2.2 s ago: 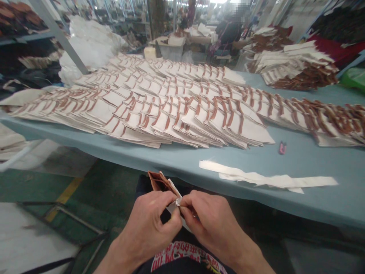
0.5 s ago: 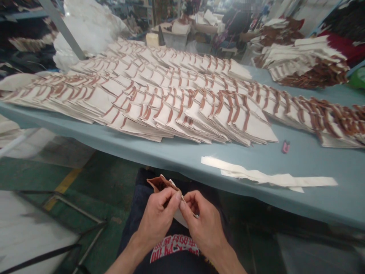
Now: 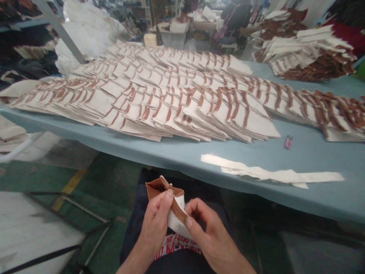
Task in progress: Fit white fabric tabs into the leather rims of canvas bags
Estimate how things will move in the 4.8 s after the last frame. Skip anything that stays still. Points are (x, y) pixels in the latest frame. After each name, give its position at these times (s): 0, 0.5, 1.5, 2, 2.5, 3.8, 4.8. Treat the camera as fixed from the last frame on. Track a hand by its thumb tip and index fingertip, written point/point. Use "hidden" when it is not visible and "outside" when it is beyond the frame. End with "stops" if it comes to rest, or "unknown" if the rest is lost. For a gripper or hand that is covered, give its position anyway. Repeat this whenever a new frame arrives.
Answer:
canvas bag with brown leather rim: (175, 212) (179, 213) (193, 205) (185, 208) (189, 200) (202, 201) (201, 226)
white fabric strip: (270, 174) (270, 174) (270, 174) (264, 170) (267, 169) (261, 169) (208, 172)
left hand: (173, 190)/(180, 205) (186, 200)/(178, 218) (182, 185)/(183, 199) (176, 191)/(171, 206) (192, 170)/(188, 161) (212, 173)/(216, 158) (217, 192)/(207, 206)
right hand: (185, 217)/(187, 225) (187, 215)/(188, 221) (214, 179)/(209, 177) (212, 158)/(210, 160) (229, 156)/(227, 162) outside/(363, 156) (242, 131)/(227, 159)

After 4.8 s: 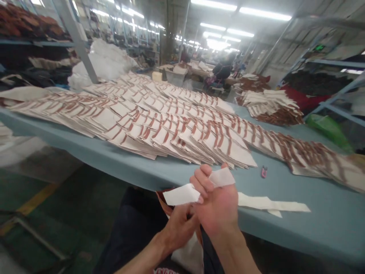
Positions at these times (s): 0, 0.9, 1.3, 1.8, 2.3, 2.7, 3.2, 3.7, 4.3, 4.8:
canvas bag with brown leather rim: (187, 247) (181, 244) (176, 248) (158, 242) (167, 232) (168, 225) (166, 218) (165, 222) (167, 220) (163, 212)
white fabric strip: (197, 190) (177, 209) (182, 207) (169, 220) (180, 221) (183, 218) (180, 215) (180, 217) (182, 215) (181, 212)
left hand: (204, 211)/(194, 227) (189, 208)/(187, 222) (177, 205)/(181, 220) (156, 226)/(150, 246) (173, 209)/(163, 232) (173, 203)/(168, 223) (172, 199)/(165, 220) (173, 204)/(164, 224) (172, 202)/(166, 223) (173, 212)/(174, 214)
right hand: (221, 158)/(211, 178) (196, 205)/(193, 198) (182, 195)/(179, 204) (169, 215)/(169, 230) (178, 217)/(181, 233) (181, 213)/(184, 228) (177, 208)/(182, 223) (175, 212)/(180, 226) (175, 210)/(180, 223) (175, 206)/(180, 219)

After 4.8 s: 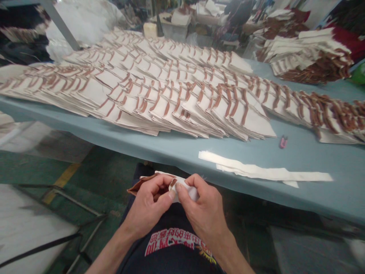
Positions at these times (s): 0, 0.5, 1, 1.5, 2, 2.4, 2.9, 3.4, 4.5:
canvas bag with brown leather rim: (167, 190) (164, 194) (165, 198) (164, 199) (166, 204) (154, 195) (153, 217) (158, 209) (157, 215)
white fabric strip: (186, 190) (184, 192) (178, 208) (179, 208) (178, 209) (176, 209) (166, 236) (154, 235) (161, 238)
left hand: (178, 191)/(179, 191) (169, 193)/(174, 199) (163, 194)/(166, 200) (164, 190)/(166, 193) (173, 188)/(166, 200) (159, 170)/(154, 184) (162, 182)/(154, 199) (161, 188)/(150, 200) (172, 202)/(157, 209)
right hand: (179, 184)/(185, 196) (175, 189)/(182, 199) (168, 188)/(176, 199) (170, 184)/(179, 196) (167, 191)/(175, 198) (178, 215)/(184, 231) (181, 188)/(167, 174) (165, 193)/(180, 197) (163, 184)/(168, 196)

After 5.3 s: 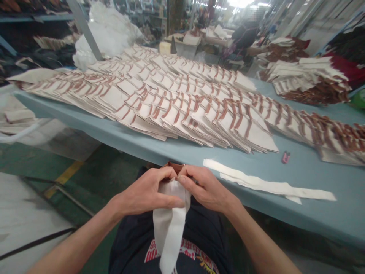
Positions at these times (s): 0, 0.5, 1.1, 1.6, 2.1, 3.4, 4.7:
white fabric strip: (175, 230) (174, 228) (168, 228) (164, 233) (165, 234) (175, 226) (172, 234)
left hand: (180, 199)/(172, 192) (175, 183)/(174, 189) (169, 182)/(169, 189) (170, 191)/(179, 188) (167, 189)/(178, 187) (185, 192)/(178, 198) (179, 199)/(173, 210)
right hand: (179, 176)/(184, 187) (179, 187)/(183, 188) (178, 184)/(178, 191) (174, 193)/(187, 193) (173, 185)/(188, 199) (187, 191)/(190, 202) (188, 201)/(184, 210)

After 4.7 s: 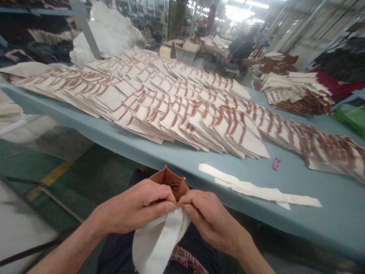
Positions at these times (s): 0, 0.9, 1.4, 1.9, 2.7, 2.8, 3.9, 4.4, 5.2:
white fabric strip: (166, 242) (169, 237) (161, 238) (163, 240) (161, 240) (160, 240) (164, 244) (161, 246) (161, 248)
left hand: (174, 205)/(168, 216) (181, 201)/(168, 211) (185, 193)/(160, 202) (186, 207)/(161, 211) (178, 196)/(153, 208) (179, 198)/(153, 206) (182, 211)/(166, 222) (168, 190)/(167, 218) (176, 209)/(166, 221)
right hand: (183, 206)/(179, 216) (184, 201)/(185, 214) (181, 200)/(183, 212) (180, 204)/(186, 214) (184, 208)/(186, 216) (184, 209)/(186, 216) (182, 203)/(185, 220) (178, 212)/(182, 224) (179, 211)/(182, 221)

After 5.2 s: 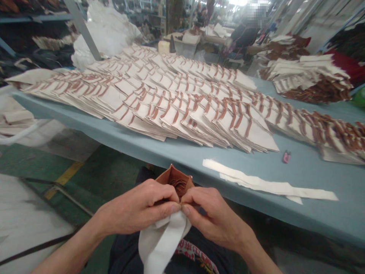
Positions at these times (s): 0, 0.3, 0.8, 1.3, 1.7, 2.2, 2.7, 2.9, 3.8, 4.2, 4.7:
canvas bag with brown leather rim: (165, 219) (166, 225) (168, 217) (167, 212) (166, 216) (165, 220) (163, 212) (163, 214) (171, 210) (171, 202) (168, 207)
white fabric strip: (165, 244) (171, 247) (172, 238) (167, 235) (172, 237) (174, 238) (159, 233) (164, 234) (185, 215) (176, 209) (178, 216)
left hand: (179, 206)/(170, 217) (178, 214)/(165, 219) (180, 199)/(171, 211) (172, 196)/(164, 209) (174, 198)/(165, 210) (178, 196)/(165, 208) (180, 178)/(167, 197) (185, 184)/(164, 196) (186, 163)/(167, 179) (179, 148)/(161, 171) (182, 174)/(157, 188)
right hand: (183, 207)/(186, 217) (183, 213)/(191, 226) (184, 200)/(190, 212) (185, 201)/(186, 211) (174, 200)/(190, 212) (180, 201)/(192, 215) (176, 199)/(183, 210) (179, 198)/(188, 212) (184, 172)/(192, 181) (174, 169)/(184, 175) (175, 195)/(181, 186)

